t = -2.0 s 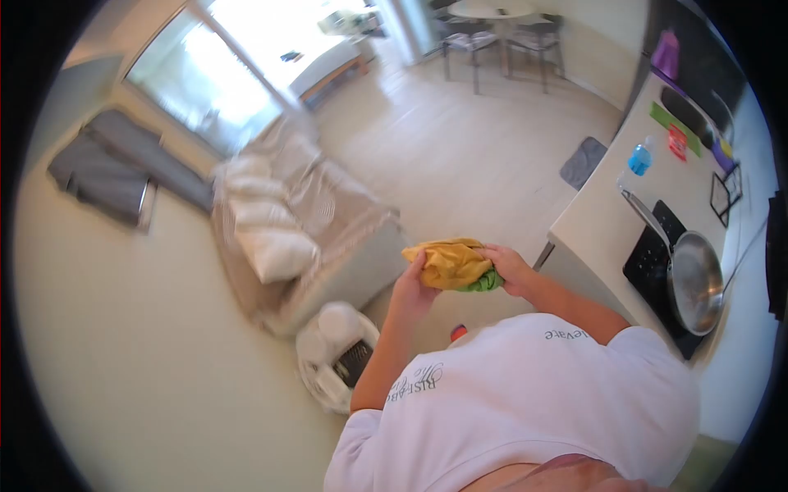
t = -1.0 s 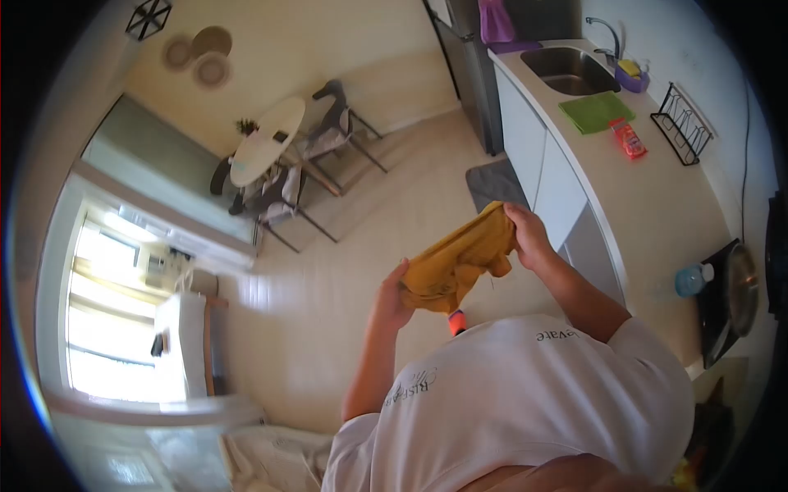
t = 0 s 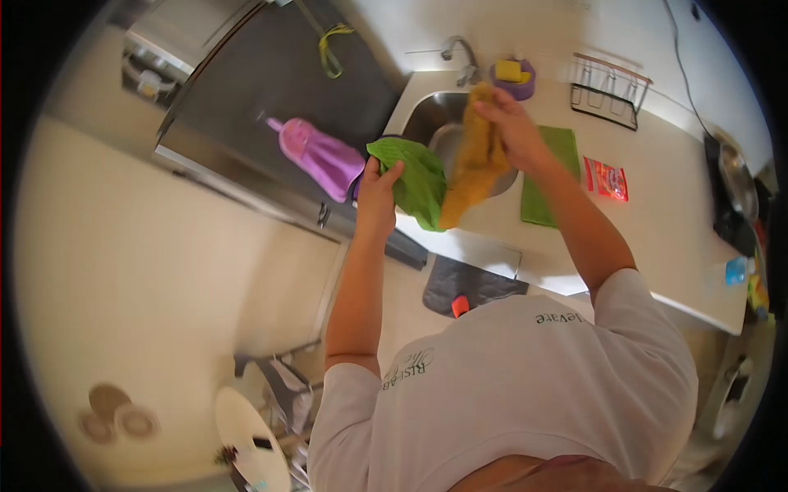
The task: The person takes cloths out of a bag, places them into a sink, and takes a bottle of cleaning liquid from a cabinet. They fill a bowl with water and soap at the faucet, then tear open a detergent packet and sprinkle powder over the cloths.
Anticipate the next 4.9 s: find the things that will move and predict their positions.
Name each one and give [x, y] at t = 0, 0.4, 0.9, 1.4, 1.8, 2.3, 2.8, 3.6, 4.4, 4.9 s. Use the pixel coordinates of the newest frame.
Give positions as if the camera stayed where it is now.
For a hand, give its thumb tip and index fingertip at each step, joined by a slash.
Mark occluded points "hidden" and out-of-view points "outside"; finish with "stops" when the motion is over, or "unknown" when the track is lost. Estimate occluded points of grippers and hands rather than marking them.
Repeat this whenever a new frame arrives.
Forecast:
yellow cloth: [475, 157] [475, 174] stops
green cloth: [414, 180] [417, 155] [437, 155] stops
light green cloth: [550, 176] [550, 176] [547, 171] [513, 124] [475, 153] [466, 146] [441, 173] [442, 175] [441, 170] [445, 126]
yellow sponge: [508, 71] [508, 71] [508, 71] [508, 71] [508, 71] [508, 71] [504, 71] [492, 66] [501, 69] [501, 69]
left hand: [400, 162]/[396, 148] [421, 138]/[421, 132] [429, 154]/[420, 138] [495, 135]/[498, 143] [472, 119]/[478, 124] [419, 119]/[429, 121] [431, 147]/[441, 150] [433, 148]/[442, 151] [432, 142]/[438, 146] [415, 97]/[424, 98]
right hand: [478, 104]/[472, 93] [566, 160]/[588, 150] [559, 197]/[572, 189] [492, 152]/[489, 141] [479, 124]/[482, 134] [506, 124]/[520, 122] [502, 81]/[515, 78] [487, 70]/[502, 63] [511, 65]/[525, 66] [623, 167]/[636, 167]

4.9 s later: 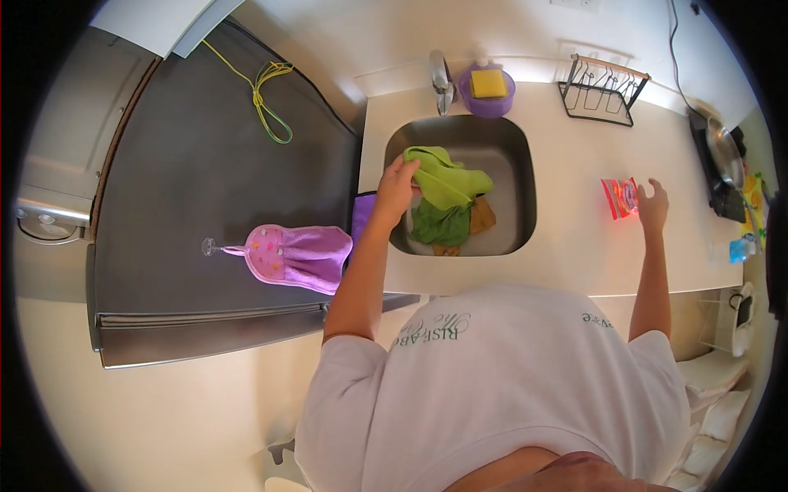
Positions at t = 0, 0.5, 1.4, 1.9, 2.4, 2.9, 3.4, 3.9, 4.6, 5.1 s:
light green cloth: [446, 177] [461, 209] stops
purple plastic bowl: [486, 97] [486, 97] [549, 150] [554, 147] [556, 140] [551, 147] [462, 188] [426, 183] [498, 155] [561, 177]
translucent lid with white pump: [488, 84] [488, 84] [549, 136] [553, 134] [561, 131] [591, 102] [556, 119] [538, 129] [590, 132] [604, 149]
yellow sponge: [488, 84] [488, 84] [547, 152] [552, 150] [562, 139] [594, 104] [556, 116] [536, 128] [589, 129] [600, 149]
left hand: [415, 159]/[424, 155] [467, 147]/[462, 147] [556, 187]/[522, 141] [557, 184]/[529, 135] [557, 182]/[523, 135] [534, 152]/[522, 149] [439, 190]/[439, 184] [431, 201]/[416, 174] [471, 143]/[465, 148] [538, 164]/[529, 171]
right hand: [640, 185]/[650, 180] [510, 83]/[515, 79] [549, 134]/[548, 118] [561, 127]/[562, 111] [578, 122]/[573, 114] [604, 96]/[598, 90] [575, 117]/[568, 109] [558, 127]/[549, 119] [606, 129]/[601, 117] [618, 144]/[615, 130]

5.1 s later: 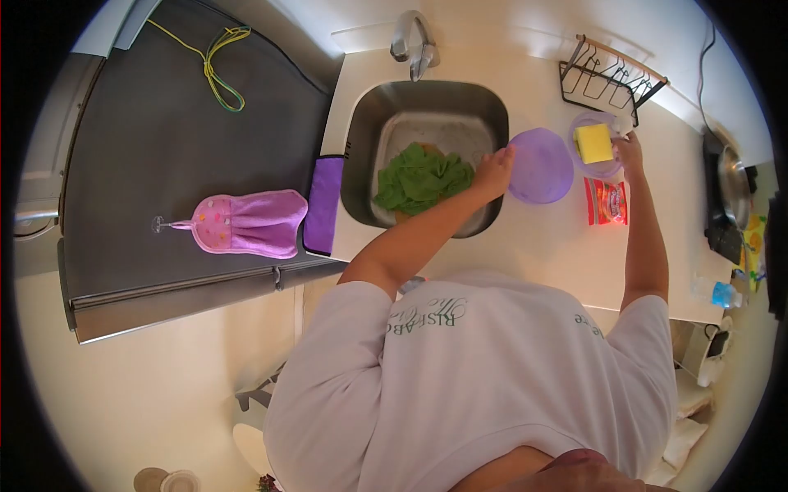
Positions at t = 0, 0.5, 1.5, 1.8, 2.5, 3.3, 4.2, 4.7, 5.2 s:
white cabinet door: hidden hidden [360, 316] [352, 308] [350, 334] [336, 358] hidden hidden hidden
bottle of yellow dish soap: hidden hidden [450, 267] [471, 225] [426, 347] [523, 308] [582, 212] [583, 200] [593, 218]
white bottle cap: hidden hidden hidden hidden [441, 326] [513, 242] [562, 171] [562, 158] [592, 162]
left hand: [513, 148]/[505, 152] [467, 311]/[459, 317] [380, 366]/[356, 363] [358, 359]/[341, 361] [414, 368]/[379, 349] [532, 277]/[520, 241] [571, 172]/[542, 167] [572, 150]/[559, 157] [554, 121]/[536, 96]
right hand: [615, 142]/[616, 126] [585, 255]/[587, 245] [449, 324]/[446, 313] [470, 223]/[482, 207] [441, 331]/[438, 320] [521, 302]/[522, 242] [575, 229]/[588, 181] [580, 219]/[593, 179] [581, 215]/[603, 186]

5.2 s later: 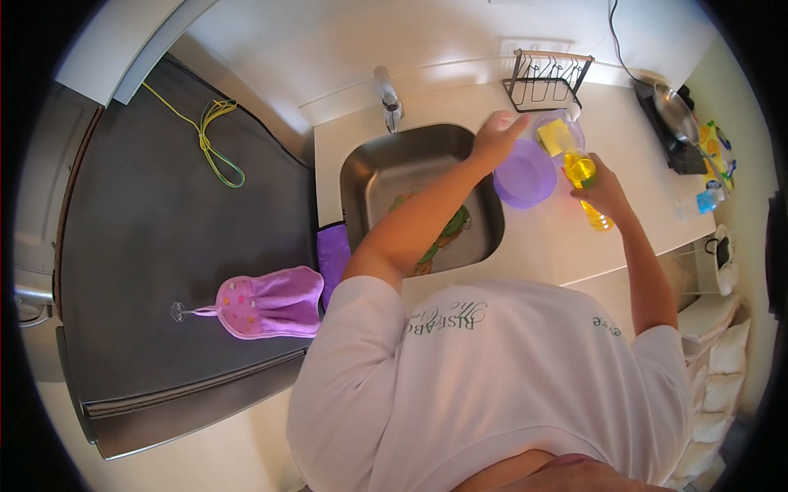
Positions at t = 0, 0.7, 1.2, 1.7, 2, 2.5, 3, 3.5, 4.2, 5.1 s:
purple plastic bowl: [524, 173] [434, 176] [410, 169] [413, 166] [419, 169] [421, 171] [419, 174] [414, 172] [426, 187] [418, 176]
bottle of yellow dish soap: [587, 188] [570, 168] stops
white bottle cap: [568, 146] [598, 159] stops
left hand: [529, 125]/[503, 112] [415, 178]/[419, 179] [384, 168]/[391, 170] [386, 163]/[394, 165] [389, 169]/[399, 172] [391, 163]/[396, 165] [391, 164]/[393, 165] [385, 167]/[390, 167] [410, 160]/[411, 143] [429, 204]/[431, 202]
right hand: [576, 192]/[582, 162] [460, 168]/[460, 151] [392, 120]/[387, 124] [393, 135]/[389, 141] [407, 190]/[404, 184] [421, 189]/[418, 180] [423, 183]/[417, 175] [430, 157]/[429, 142] [448, 178]/[450, 188] [444, 173]/[439, 150]

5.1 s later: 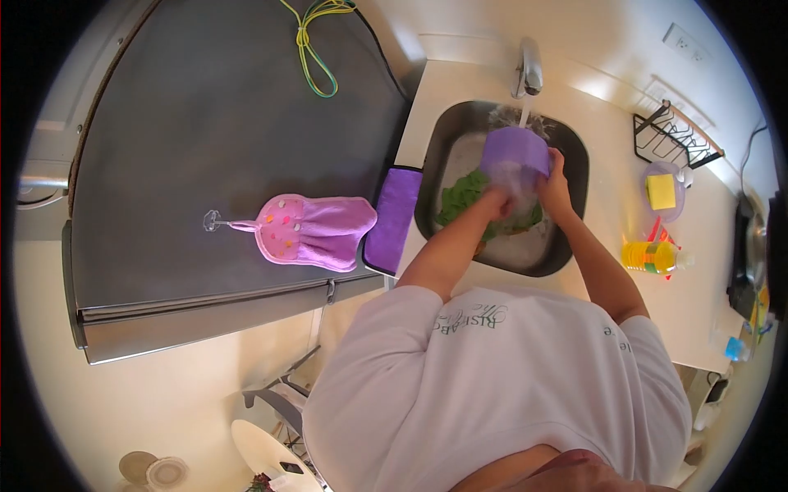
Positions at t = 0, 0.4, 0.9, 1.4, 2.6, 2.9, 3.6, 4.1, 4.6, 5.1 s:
purple plastic bowl: [515, 160] [515, 160] [513, 157] [515, 159] [590, 211] [613, 228] stops
bottle of yellow dish soap: [651, 256] [651, 256] [651, 256] [651, 256] [651, 256] [663, 265] [664, 276] [665, 284] [666, 274] [664, 270]
white bottle cap: [686, 260] [686, 260] [686, 260] [686, 260] [686, 260] [684, 251] [631, 214] [604, 189] [595, 193] [593, 192]
left hand: [512, 191]/[513, 190] [502, 166]/[500, 159] [491, 143]/[503, 148] [510, 144]/[493, 141] [579, 185]/[566, 190] [605, 205]/[587, 200] [646, 207]/[632, 208] [621, 194]/[605, 194] [615, 201]/[600, 201] unknown
right hand: [543, 175]/[550, 150] [541, 174]/[543, 149] [497, 118]/[499, 132] [505, 85]/[516, 88] [643, 263]/[674, 266] [642, 260]/[662, 251] [656, 293]/[670, 269] [661, 299]/[673, 275] [664, 295]/[673, 269] [664, 286]/[675, 270]

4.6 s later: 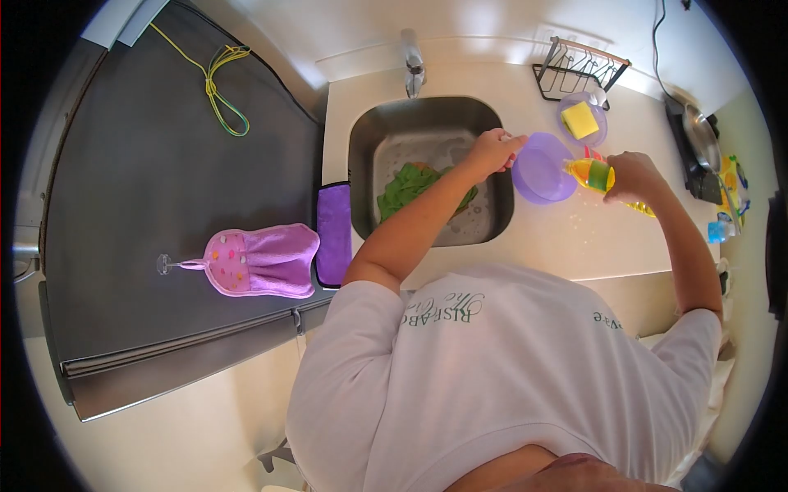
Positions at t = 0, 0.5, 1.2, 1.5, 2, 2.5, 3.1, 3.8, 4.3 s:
bottle of yellow dish soap: [605, 180] [600, 177] [598, 164] [599, 164] [601, 169] [606, 185] [603, 206] [596, 177] [604, 189]
white bottle cap: [506, 138] [504, 139] [500, 140] [500, 140] [500, 140] [500, 136] [544, 125] [510, 134] [514, 126]
right hand: [613, 203]/[613, 177] [610, 195]/[615, 177] [608, 182]/[610, 160] [611, 183]/[611, 160] [614, 185]/[616, 166] [602, 203]/[610, 182] [597, 223]/[605, 197] [602, 191]/[608, 174] [599, 206]/[601, 181]

